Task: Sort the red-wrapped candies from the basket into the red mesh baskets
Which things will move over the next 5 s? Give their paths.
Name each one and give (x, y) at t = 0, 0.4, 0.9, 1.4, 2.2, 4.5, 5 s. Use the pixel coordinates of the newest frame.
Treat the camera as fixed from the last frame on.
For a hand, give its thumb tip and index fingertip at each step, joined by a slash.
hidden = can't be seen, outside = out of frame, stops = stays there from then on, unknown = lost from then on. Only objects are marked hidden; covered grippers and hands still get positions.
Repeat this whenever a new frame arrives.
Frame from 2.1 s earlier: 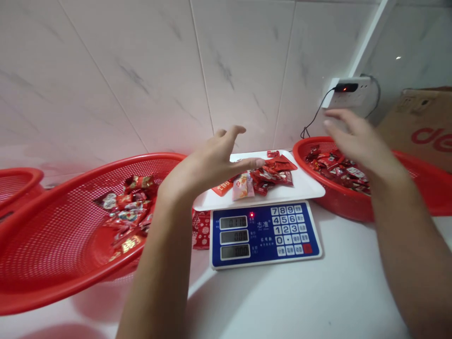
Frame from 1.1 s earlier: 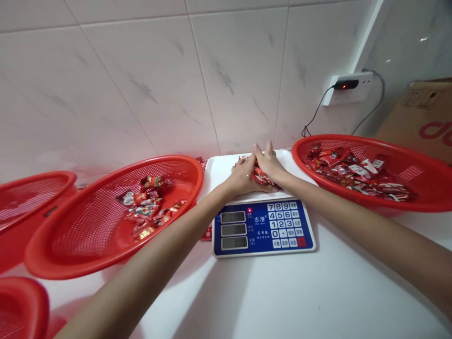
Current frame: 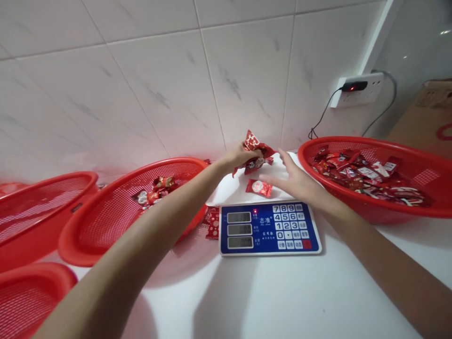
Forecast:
bunch of red-wrapped candies: (254, 153) (229, 126) (181, 155) (188, 184) (182, 197) (182, 197) hidden
single red-wrapped candy: (258, 187) (258, 187) (266, 176) (264, 173) (270, 161) hidden hidden
left hand: (263, 155)/(264, 152) (238, 123)/(240, 121) (195, 162)/(193, 157) (198, 178)/(195, 174) (194, 168)/(188, 158) unknown
right hand: (258, 174)/(272, 148) (250, 196)/(259, 162) (263, 183)/(266, 178) (257, 178)/(255, 161) (265, 162)/(260, 165) unknown

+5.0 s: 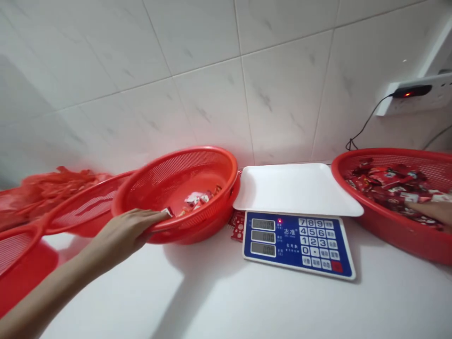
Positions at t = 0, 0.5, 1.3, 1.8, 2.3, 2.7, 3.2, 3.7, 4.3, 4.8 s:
bunch of red-wrapped candies: hidden (407, 156) (284, 181) stops
small handful of red candies: hidden hidden hidden hidden hidden (388, 167) (309, 169) (333, 157) (335, 162) (325, 160)
dark red candy with gold flower: hidden hidden hidden hidden hidden hidden (261, 178) (261, 178) (266, 179) (276, 172)
right hand: (413, 230)/(400, 218) (400, 161)/(387, 147) (309, 177)/(296, 166) (329, 164)/(320, 145) (376, 206)/(355, 189) (378, 177)/(377, 171) (299, 177)/(295, 169) (315, 166)/(314, 157) (320, 171)/(317, 159) (298, 169)/(299, 140)

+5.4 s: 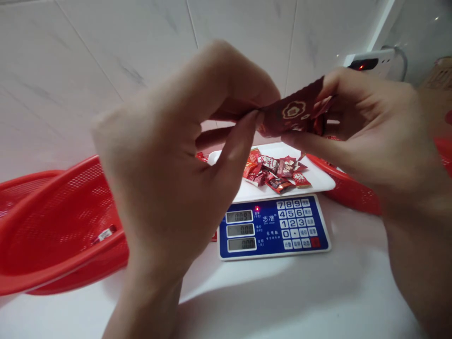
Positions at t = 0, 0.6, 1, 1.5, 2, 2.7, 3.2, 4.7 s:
bunch of red-wrapped candies: (274, 171) (274, 171) (274, 171) (274, 171) (277, 173) (283, 171) (285, 167) hidden
small handful of red candies: (319, 122) (363, 96) (352, 116) hidden hidden hidden hidden hidden
left hand: (242, 127)/(273, 112) (254, 148)/(262, 141) (254, 140)/(263, 137) (273, 161)/(261, 123) (272, 196)/(262, 150) unknown
right hand: (281, 136)/(290, 123) (318, 113)/(322, 93) (312, 134)/(322, 120) (340, 140)/(350, 125) (273, 206)/(262, 151) (260, 148)/(259, 135) (293, 116)/(288, 122) (260, 175)/(263, 173)

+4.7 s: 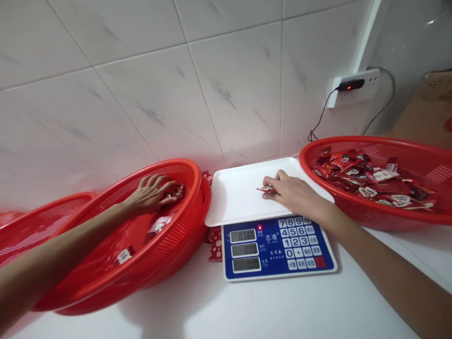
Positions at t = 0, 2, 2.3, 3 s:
bunch of red-wrapped candies: hidden hidden (364, 186) (256, 184)

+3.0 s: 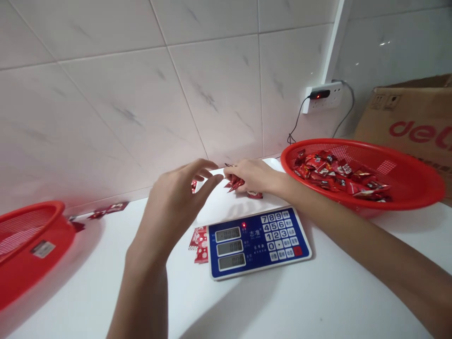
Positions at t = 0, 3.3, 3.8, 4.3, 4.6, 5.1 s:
bunch of red-wrapped candies: (239, 185) (248, 192) stops
small handful of red candies: hidden hidden hidden (317, 168) (286, 148) (293, 139)
right hand: (237, 192)/(229, 184) (257, 156)/(257, 142) (293, 155)/(288, 148) (314, 174)/(315, 173) (269, 151)/(274, 148) (274, 140)/(263, 126)

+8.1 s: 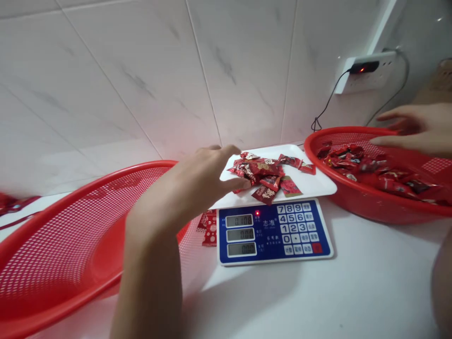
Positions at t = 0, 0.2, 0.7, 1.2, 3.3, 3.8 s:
few red-wrapped candies: hidden hidden hidden hidden (275, 173) (286, 171)
left hand: (247, 180)/(239, 160) (267, 198)/(250, 148) (262, 191)/(253, 140) (276, 199)/(270, 148) (297, 196)/(291, 168) (306, 195)/(304, 153)
right hand: (354, 140)/(367, 121) (298, 172)/(300, 131) (268, 197)/(272, 146) (264, 188)/(261, 145) unknown

